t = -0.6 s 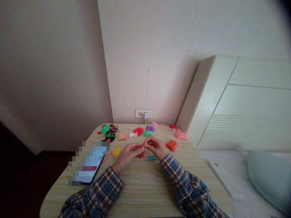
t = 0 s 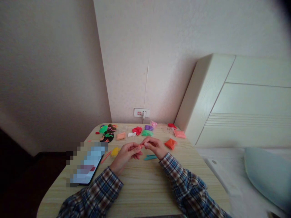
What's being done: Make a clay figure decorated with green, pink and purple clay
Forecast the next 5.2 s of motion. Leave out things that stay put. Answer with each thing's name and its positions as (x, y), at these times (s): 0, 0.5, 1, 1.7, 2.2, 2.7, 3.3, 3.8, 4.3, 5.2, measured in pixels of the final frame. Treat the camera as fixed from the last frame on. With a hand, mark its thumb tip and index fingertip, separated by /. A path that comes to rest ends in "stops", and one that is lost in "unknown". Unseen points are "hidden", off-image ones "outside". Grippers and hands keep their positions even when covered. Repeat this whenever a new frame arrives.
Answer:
small pink clay piece: (141, 146) (141, 144) (141, 148) (142, 148) (141, 148) (141, 152) (140, 153) (140, 154) (138, 154) (141, 150)
green clay figure on a black round base: (106, 134) (106, 134) (106, 134) (106, 134) (106, 134) (106, 135) (87, 130) (104, 134) stops
left hand: (142, 148)/(142, 149) (142, 145)/(145, 144) (142, 147)/(142, 141) (143, 147)/(144, 149) (103, 133)/(102, 129) (108, 133)/(100, 124) (91, 128)/(79, 120) (108, 133)/(101, 121) (110, 124)/(108, 124) (134, 138)/(133, 131)
right hand: (144, 144)/(143, 147) (140, 147)/(141, 144) (139, 151)/(139, 147) (140, 149)/(139, 148) (142, 150)/(138, 148) (142, 152)/(139, 153) (141, 153)/(138, 154) (141, 154)/(137, 154) (140, 155)/(137, 155) (142, 151)/(141, 150)

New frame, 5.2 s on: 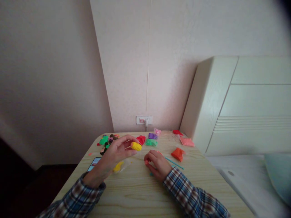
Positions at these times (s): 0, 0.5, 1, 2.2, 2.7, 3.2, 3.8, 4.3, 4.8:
small pink clay piece: (146, 162) (148, 156) (154, 153) (152, 153) (152, 151) (155, 153) (157, 153) (158, 147) (154, 150)
yellow clay cylinder: (136, 146) (140, 157) (143, 155) (138, 151) (140, 146) (141, 152) (144, 153) (145, 157) (132, 147)
left hand: (137, 151)/(136, 143) (141, 160)/(144, 154) (144, 159)/(147, 155) (142, 154)/(141, 151) (142, 150)/(142, 147) (145, 157)/(144, 152) (146, 157)/(145, 146) (147, 161)/(146, 151) (135, 151)/(135, 143)
right hand: (148, 163)/(146, 163) (148, 157)/(145, 157) (151, 153)/(153, 155) (153, 150)/(149, 153) (151, 152)/(149, 147) (153, 152)/(155, 154) (154, 154)/(157, 156) (157, 148)/(154, 154) (153, 149)/(153, 158)

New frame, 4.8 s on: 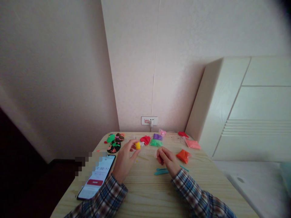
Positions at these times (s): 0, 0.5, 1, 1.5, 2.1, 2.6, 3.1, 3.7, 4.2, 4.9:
small pink clay piece: (159, 150) (155, 155) (154, 156) (153, 157) (158, 151) (154, 154) (155, 153) (156, 153) (155, 152) (154, 155)
yellow clay cylinder: (138, 145) (122, 148) (124, 147) (128, 147) stops
left hand: (140, 150)/(140, 142) (120, 151)/(123, 147) (123, 148)/(124, 146) (127, 145)/(129, 143) (157, 154)/(159, 153) (157, 156)/(157, 155) (154, 154)/(154, 163) (156, 156)/(157, 156) (156, 154)/(157, 153) (156, 154)/(153, 156)
right hand: (158, 149)/(158, 158) (155, 155)/(152, 155) (154, 156)/(152, 159) (153, 157)/(151, 159) (157, 151)/(158, 150) (156, 156)/(151, 155) (154, 155)/(151, 153) (157, 152)/(159, 156) (156, 152)/(156, 155) (154, 154)/(155, 159)

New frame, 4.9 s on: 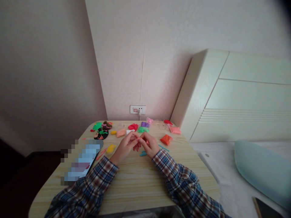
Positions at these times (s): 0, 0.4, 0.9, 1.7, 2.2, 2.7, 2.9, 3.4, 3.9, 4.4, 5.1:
left hand: (141, 139)/(139, 140) (142, 139)/(138, 141) (140, 137)/(139, 138) (141, 140)/(139, 139) (139, 138)/(139, 135) (137, 136)/(136, 139) (135, 134)/(135, 138) (138, 137)/(138, 140) (139, 138)/(139, 142) (140, 139)/(139, 144) (141, 140)/(140, 143)
right hand: (139, 138)/(141, 143) (136, 142)/(140, 146) (140, 139)/(142, 147) (140, 139)/(142, 148) (141, 139)/(140, 146) (138, 143)/(137, 148) (138, 143)/(138, 144) (137, 145)/(136, 135) stops

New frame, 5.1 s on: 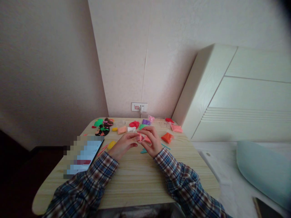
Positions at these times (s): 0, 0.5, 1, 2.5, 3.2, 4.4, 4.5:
left hand: (142, 137)/(141, 140) (142, 138)/(145, 136) (143, 138)/(144, 138) (142, 137)/(144, 136) (142, 138)/(145, 135) (143, 138)/(147, 139) (143, 138)/(147, 138)

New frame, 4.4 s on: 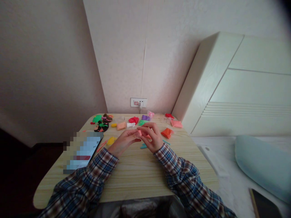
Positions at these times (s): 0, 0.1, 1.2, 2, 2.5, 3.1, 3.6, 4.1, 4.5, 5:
left hand: (142, 134)/(146, 135) (142, 133)/(146, 134) (140, 132)/(140, 136) (141, 133)/(146, 133) stops

